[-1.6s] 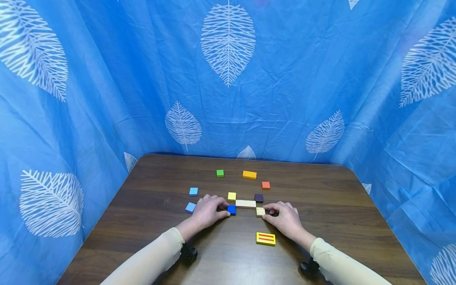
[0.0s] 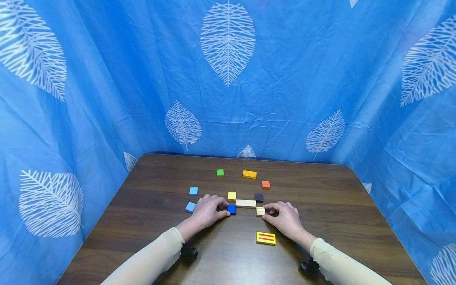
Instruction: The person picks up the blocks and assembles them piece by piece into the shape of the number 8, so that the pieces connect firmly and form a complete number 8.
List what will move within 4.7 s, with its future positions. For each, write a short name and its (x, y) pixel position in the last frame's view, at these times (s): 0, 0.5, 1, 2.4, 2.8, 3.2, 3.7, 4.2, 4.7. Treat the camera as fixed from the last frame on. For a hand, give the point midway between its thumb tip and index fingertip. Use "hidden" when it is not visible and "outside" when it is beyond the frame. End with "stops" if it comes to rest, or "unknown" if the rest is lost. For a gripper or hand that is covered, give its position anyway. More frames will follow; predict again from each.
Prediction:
right hand: (265, 214) (265, 214) (268, 213) (273, 187) stops

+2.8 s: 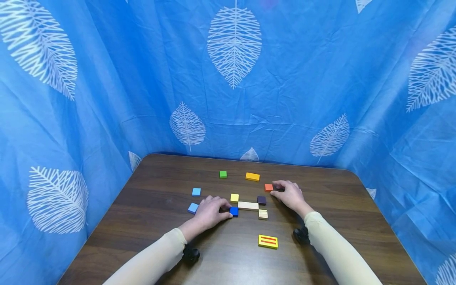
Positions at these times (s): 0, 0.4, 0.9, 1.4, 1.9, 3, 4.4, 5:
red-orange square block: (269, 188) (269, 187) (269, 188) (269, 188) (268, 188) (266, 207) (264, 224) (263, 223)
right hand: (274, 188) (274, 188) (274, 189) (273, 189) (273, 190) (271, 210) (268, 228) (268, 228)

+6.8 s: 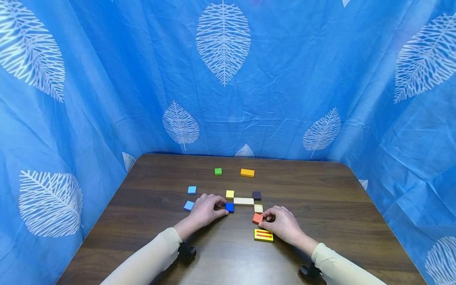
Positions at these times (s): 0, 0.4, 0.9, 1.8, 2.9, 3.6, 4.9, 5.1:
light blue square block: (189, 206) (189, 206) (189, 206) (189, 206) (189, 205) (189, 205) (225, 219) (230, 221)
left hand: (228, 209) (225, 204) (204, 195) (185, 204) (187, 206) (187, 206) (222, 223) (227, 224)

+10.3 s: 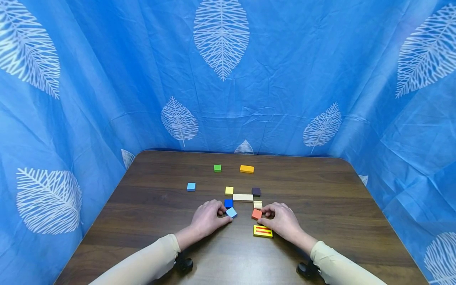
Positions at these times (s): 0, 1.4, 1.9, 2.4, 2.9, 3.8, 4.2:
yellow block with red stripes: (263, 231) (263, 231) (263, 231) (263, 231) (262, 230) (252, 225) (245, 222)
right hand: (262, 219) (265, 220) (270, 224) (272, 232) (271, 234) (260, 229) (254, 227)

